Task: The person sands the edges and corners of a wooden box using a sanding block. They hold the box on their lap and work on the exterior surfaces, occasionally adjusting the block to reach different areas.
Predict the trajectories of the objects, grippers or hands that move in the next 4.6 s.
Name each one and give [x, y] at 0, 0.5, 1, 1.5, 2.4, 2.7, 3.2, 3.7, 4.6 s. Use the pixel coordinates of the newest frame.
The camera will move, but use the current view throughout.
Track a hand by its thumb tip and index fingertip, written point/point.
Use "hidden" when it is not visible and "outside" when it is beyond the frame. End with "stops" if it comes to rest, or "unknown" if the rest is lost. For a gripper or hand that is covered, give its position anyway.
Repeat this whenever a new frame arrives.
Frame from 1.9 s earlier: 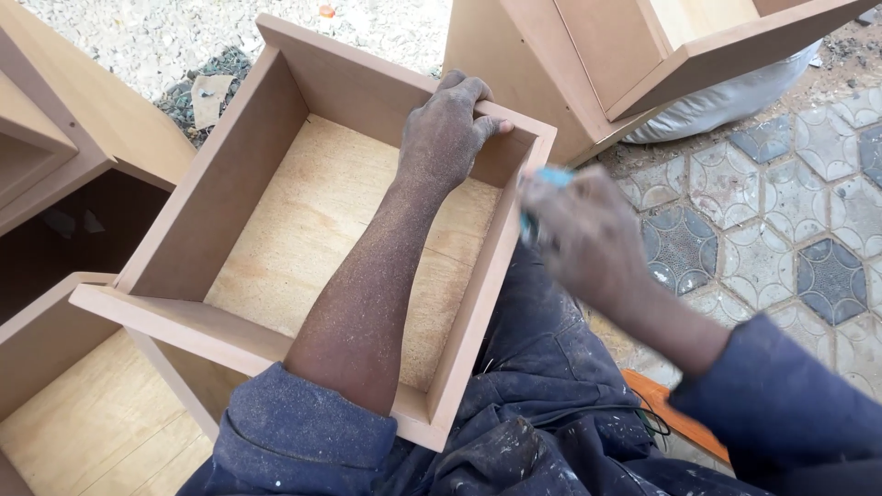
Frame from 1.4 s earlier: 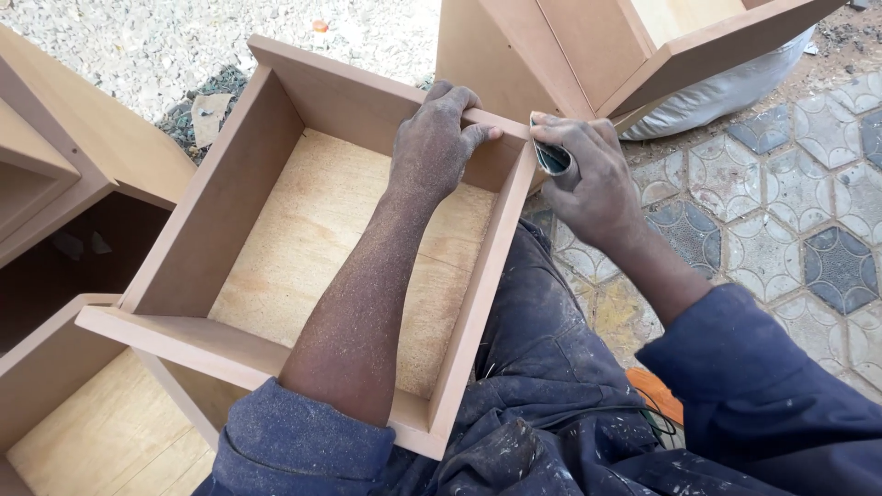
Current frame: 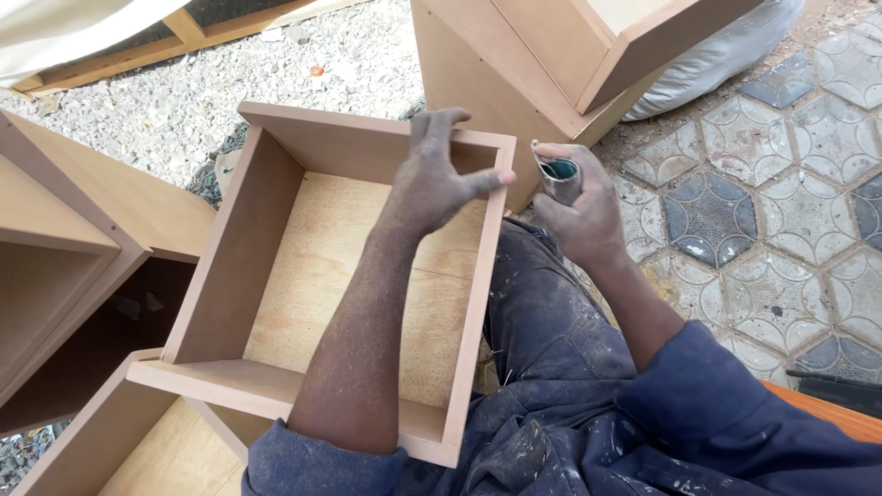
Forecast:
wooden drawer box with plywood bottom: [351, 280] [358, 270] [354, 269] [353, 269] [350, 270] [348, 271] [346, 269] [336, 268] [325, 276]
rolled gray and teal sandpaper: [560, 180] [569, 202] [562, 217] [561, 206] [559, 203] [560, 189] [530, 163] [511, 203] [509, 187]
left hand: [513, 177]/[468, 119] [478, 122]/[465, 137] [507, 158]/[493, 171] [494, 156]/[501, 152] [484, 164]/[503, 166] [490, 162]/[495, 162] [484, 165]/[500, 151] [482, 164]/[494, 140] [481, 162]/[486, 142]
right hand: [540, 204]/[533, 158] [554, 223]/[555, 170] [530, 227]/[546, 183] [529, 212]/[552, 168] [526, 214]/[551, 167] [534, 209]/[540, 165] [535, 160]/[516, 153] [503, 222]/[494, 215] [508, 196]/[489, 194]

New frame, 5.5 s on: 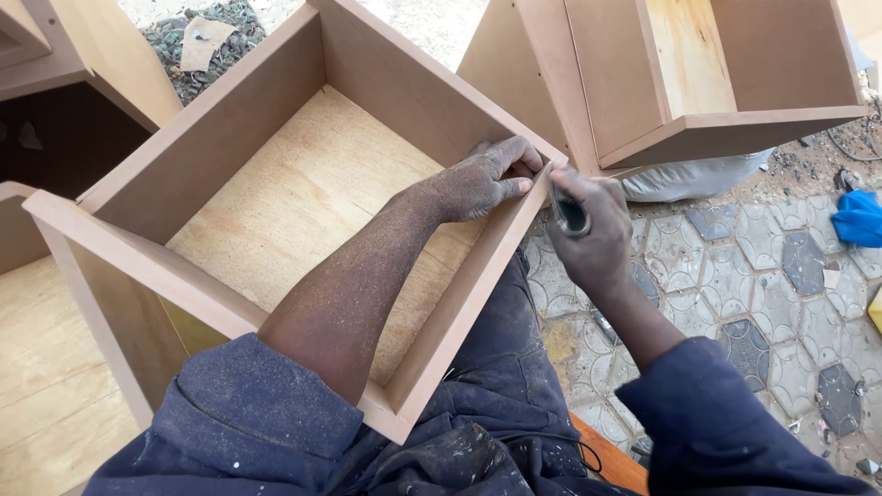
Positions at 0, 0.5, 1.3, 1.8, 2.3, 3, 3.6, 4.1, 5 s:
wooden drawer box with plywood bottom: [320, 220] [318, 222] [309, 224] [312, 220] [320, 210] [334, 215] [338, 216] [385, 237] [372, 278]
rolled gray and teal sandpaper: [568, 209] [529, 232] [509, 250] [489, 278] [480, 331] [587, 189] [588, 200] [508, 372] [481, 410]
left hand: [536, 184]/[547, 170] [522, 191]/[535, 179] [525, 183]/[535, 170] [524, 172]/[533, 162] [520, 174]/[529, 163] [524, 172]/[538, 164] [521, 174]/[540, 168] [495, 205]/[481, 206] [425, 369]/[423, 382]
right hand: [553, 210]/[554, 173] [544, 233]/[513, 219] [499, 242]/[486, 226] [478, 281]/[478, 275] [484, 377]/[442, 339] [590, 172]/[573, 149] [587, 199]/[578, 159] [508, 372]/[480, 326] [504, 398]/[434, 419]

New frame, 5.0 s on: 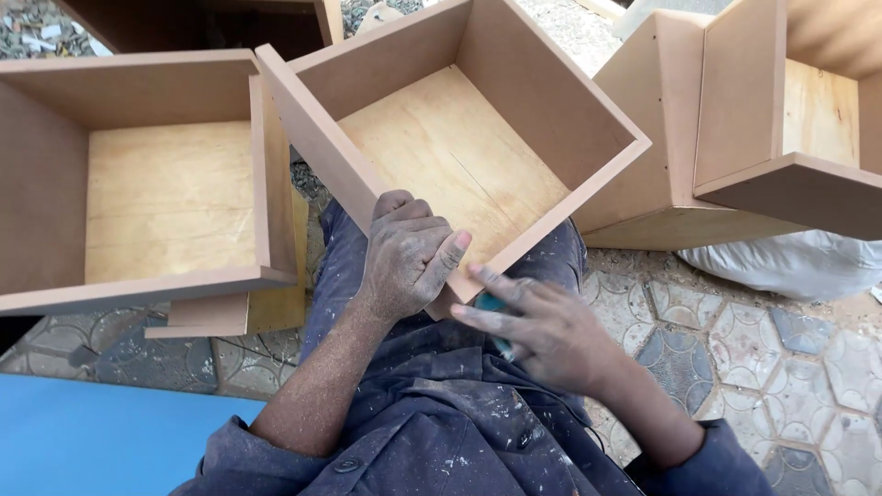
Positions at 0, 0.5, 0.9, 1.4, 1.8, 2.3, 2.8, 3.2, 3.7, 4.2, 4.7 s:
wooden drawer box with plywood bottom: [449, 149] [413, 151] [410, 147] [403, 150] [403, 155] [402, 162] [398, 159] [398, 157] [397, 148] [396, 164] [395, 166]
rolled gray and teal sandpaper: [496, 320] [519, 321] [642, 197] [562, 231] [525, 264] [533, 264] [570, 208] [564, 210] [512, 273] [509, 260] [496, 286]
left hand: [467, 233]/[458, 259] [464, 229]/[438, 260] [468, 239]/[441, 261] [470, 279]/[457, 273] [472, 286]/[456, 284] [467, 289]/[452, 284] [464, 286]/[447, 286] [465, 282]/[449, 289] [466, 283]/[447, 284] [453, 248]/[442, 199] [460, 246]/[430, 183]
right hand: [520, 323]/[453, 305] [532, 320]/[487, 301] [642, 228]/[634, 167] [560, 222]/[544, 215] [519, 266]/[509, 273] [513, 264]/[512, 269] [561, 198]/[560, 198] [561, 204]/[546, 204] [497, 283]/[495, 277] [510, 249]/[496, 249] [494, 282]/[480, 278]

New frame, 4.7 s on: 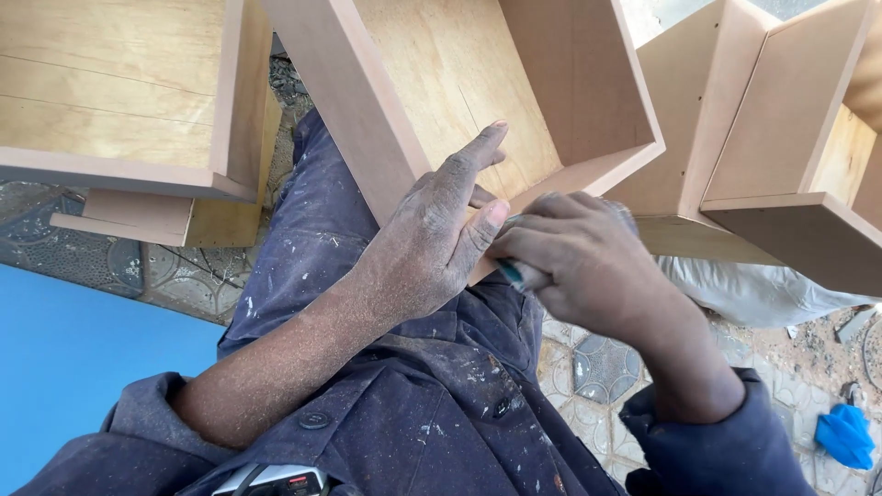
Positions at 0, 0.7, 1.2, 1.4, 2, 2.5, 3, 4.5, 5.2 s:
wooden drawer box with plywood bottom: [452, 94] [438, 85] [456, 84] [452, 92] [470, 82] [478, 86] [476, 96] [519, 144] [490, 138]
rolled gray and teal sandpaper: [513, 269] [536, 227] [491, 290] [549, 251] [538, 255] [638, 205] [635, 215] [551, 322] [590, 299]
left hand: [498, 214]/[492, 129] [552, 166]/[537, 146] [569, 127]/[536, 190] [566, 149]/[556, 190] [551, 190]/[537, 214] [512, 278]/[520, 224] [508, 282]/[521, 234] [552, 283]/[530, 284] [538, 219]/[524, 239]
right hand: [512, 264]/[497, 254] [546, 229]/[542, 214] [487, 303]/[478, 254] [520, 257]/[542, 206] [515, 252]/[534, 216] [627, 224]/[643, 180] [620, 239]/[640, 196] [543, 324]/[535, 298] [581, 311]/[578, 289]

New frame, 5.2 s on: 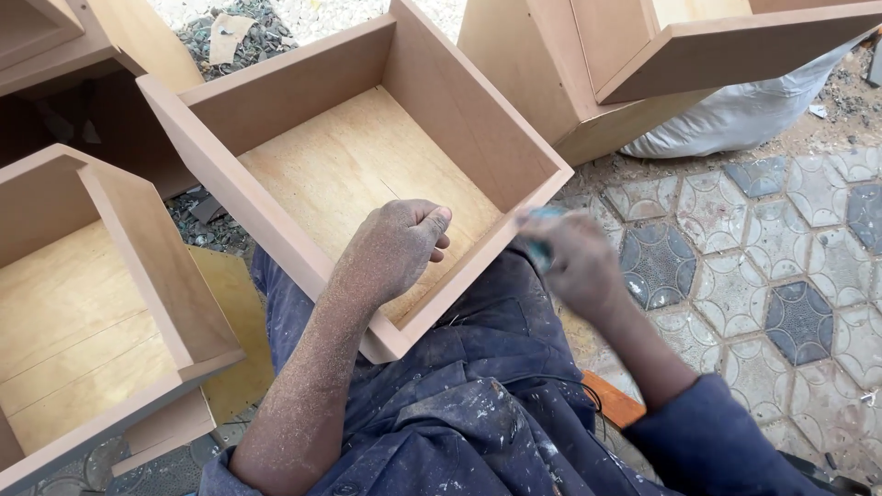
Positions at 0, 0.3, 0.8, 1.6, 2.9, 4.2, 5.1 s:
wooden drawer box with plywood bottom: [361, 179] [368, 180] [358, 186] [343, 184] stops
rolled gray and teal sandpaper: [537, 237] [475, 317] [592, 204] [571, 202] [529, 242] [546, 218] [535, 236]
left hand: [441, 213]/[448, 232] [441, 212]/[444, 232] [476, 273]/[465, 245] [468, 307]/[465, 266] [470, 302]/[462, 270] [439, 218]/[452, 257] [432, 182]/[441, 217]
right hand: [538, 250]/[522, 237] [458, 327]/[445, 306] [579, 218]/[574, 184] [563, 197]/[547, 197] [526, 248]/[513, 260] [541, 214]/[533, 223] [535, 231]/[517, 229]

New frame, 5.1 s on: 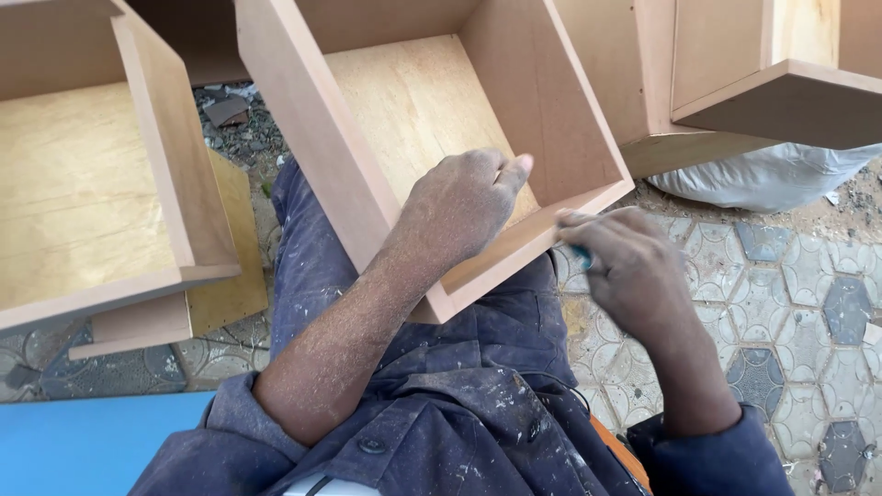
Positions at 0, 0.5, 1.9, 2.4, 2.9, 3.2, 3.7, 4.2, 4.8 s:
wooden drawer box with plywood bottom: [425, 131] [424, 137] [441, 129] [444, 127] [440, 129] [436, 129] stops
rolled gray and teal sandpaper: [580, 252] [485, 287] [488, 324] [587, 242] [583, 241] [494, 311] [576, 245] [585, 233] [592, 226]
left hand: [515, 158]/[502, 198] [528, 125]/[492, 182] [530, 128]/[508, 181] [538, 133]/[517, 179] [538, 138]/[521, 179] [537, 139]/[510, 184] [535, 132]/[522, 176] [532, 136]/[516, 178] [531, 136]/[512, 180]
right hand: [582, 247]/[565, 239] [516, 280]/[472, 284] [494, 345]/[467, 292] [581, 272]/[576, 219] [560, 274]/[573, 217] [491, 345]/[477, 283] [568, 279]/[571, 231] [576, 266]/[582, 212] [592, 257]/[585, 206]

